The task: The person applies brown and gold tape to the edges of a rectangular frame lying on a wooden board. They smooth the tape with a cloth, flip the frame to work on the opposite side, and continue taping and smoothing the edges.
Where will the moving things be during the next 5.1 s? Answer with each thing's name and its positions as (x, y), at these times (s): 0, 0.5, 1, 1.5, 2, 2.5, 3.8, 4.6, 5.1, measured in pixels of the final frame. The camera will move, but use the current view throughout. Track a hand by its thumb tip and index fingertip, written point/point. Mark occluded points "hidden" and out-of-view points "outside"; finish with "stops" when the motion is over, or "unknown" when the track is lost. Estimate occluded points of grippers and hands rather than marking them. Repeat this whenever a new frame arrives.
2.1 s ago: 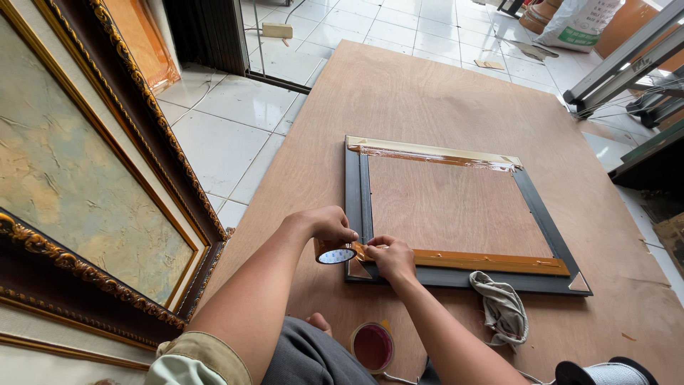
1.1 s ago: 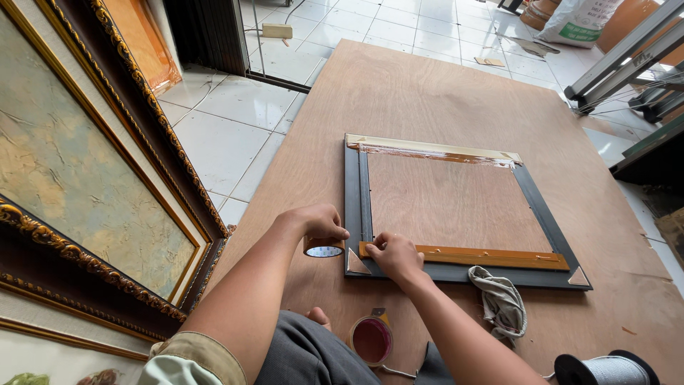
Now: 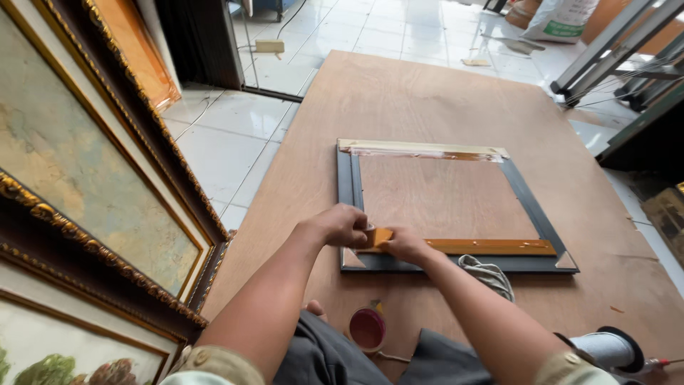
roll of brown tape: (370, 237) (422, 235) (435, 250) (426, 251) (393, 245) (427, 245) (437, 255) (430, 250) (431, 248)
grey cloth rag: (489, 278) (454, 302) (430, 328) stops
left hand: (364, 241)/(364, 235) (416, 244)/(421, 235) (429, 258)/(430, 258) (426, 263)/(424, 239) (390, 255)/(393, 235) (434, 259)/(425, 234) (444, 277)/(438, 247) (430, 275)/(424, 269) (431, 268)/(424, 265)
right hand: (375, 244)/(378, 237) (441, 270)/(438, 270) (458, 244)/(447, 246) (451, 239)/(448, 244) (569, 241)/(560, 246) (465, 244)/(438, 253) (449, 256)/(432, 249) (441, 269)/(453, 258) (443, 267)/(462, 260)

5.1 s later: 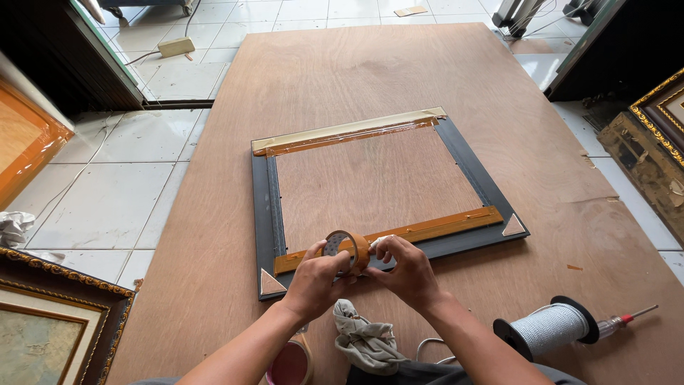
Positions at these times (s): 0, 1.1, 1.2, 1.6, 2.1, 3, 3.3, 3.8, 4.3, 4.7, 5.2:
right hand: (364, 270)/(380, 259) (364, 268)/(372, 237) (370, 263)/(374, 236) (366, 267)/(372, 253) (365, 267)/(380, 263) (370, 257)/(372, 238) (376, 259)/(382, 250) (373, 256)/(373, 241) (376, 261)/(375, 245) stops

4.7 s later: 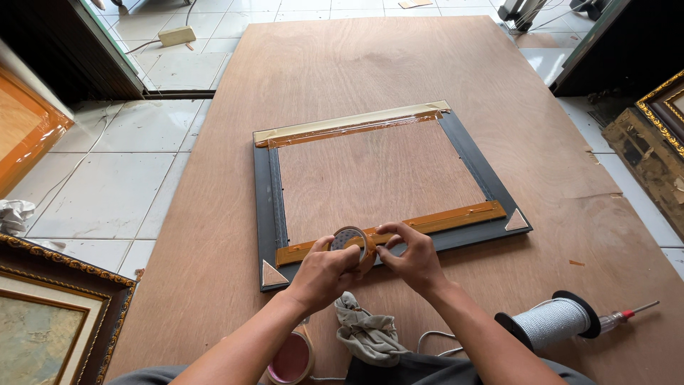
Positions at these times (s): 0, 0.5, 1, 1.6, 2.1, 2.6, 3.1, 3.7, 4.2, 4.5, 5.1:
roll of brown tape: (353, 248) (353, 251) (359, 250) (359, 251) (357, 250) (361, 250) (359, 250) (348, 243) (355, 247) (336, 242) (352, 247)
left hand: (355, 273)/(355, 270) (355, 276)/(356, 271) (361, 278)/(358, 272) (363, 281)/(359, 274) (358, 279)/(353, 273) (360, 277)/(358, 272) (357, 277)/(357, 273) (352, 269)/(344, 265) (359, 276)/(351, 271) (345, 266)/(337, 260) (357, 273)/(350, 270)
right hand: (378, 250)/(377, 233) (377, 255)/(375, 239) (386, 253)/(387, 245) (385, 253)/(386, 246) (379, 257)/(381, 241) (388, 253)/(398, 249) (386, 254)/(391, 247) (387, 247)/(395, 243) (381, 252)/(383, 237) (395, 245)/(398, 239) (377, 248)/(380, 234)

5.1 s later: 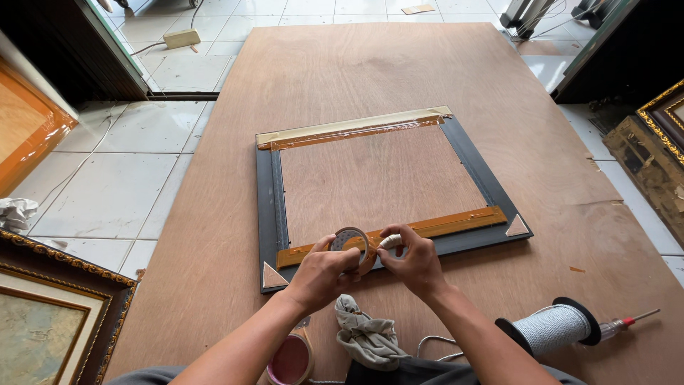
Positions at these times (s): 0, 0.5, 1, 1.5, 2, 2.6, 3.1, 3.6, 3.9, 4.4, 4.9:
roll of brown tape: (354, 250) (346, 245) (353, 246) (346, 256) (376, 248) (378, 244) (378, 244) (380, 242) (382, 245) (245, 271) (237, 282)
left hand: (358, 276)/(352, 273) (355, 271)/(346, 263) (363, 276)/(355, 242) (351, 266)/(341, 244) (389, 254)/(375, 234) (389, 250)/(381, 230) (389, 250)/(380, 229) (394, 251)/(383, 233) (395, 254)/(383, 231) (229, 287)/(242, 251) (258, 287)/(255, 260)
right hand: (379, 252)/(382, 237) (385, 251)/(376, 241) (393, 224)/(389, 228) (515, 210)/(514, 219) (528, 214)/(527, 224) (521, 214)/(522, 223) (522, 221)/(526, 221) (529, 219)/(527, 216) (497, 264)/(505, 232) (488, 268)/(502, 227) (349, 360)/(346, 324)

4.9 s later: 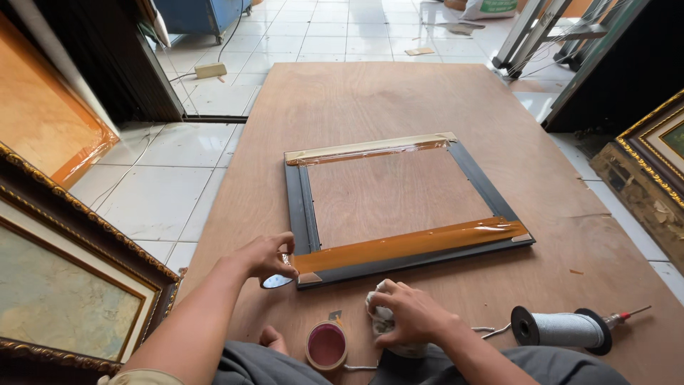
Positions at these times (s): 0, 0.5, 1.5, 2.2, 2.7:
grey cloth rag: (391, 319) (412, 289) (449, 260) (480, 258) (514, 236)
left hand: (296, 279)/(291, 257) (300, 274)/(296, 258) (304, 274)/(300, 251) (298, 268)/(318, 255) (300, 270)/(320, 253)
right hand: (379, 344)/(374, 313) (416, 274)/(407, 261) (433, 260)/(420, 230) (465, 264)/(465, 229) (504, 245)/(510, 223)

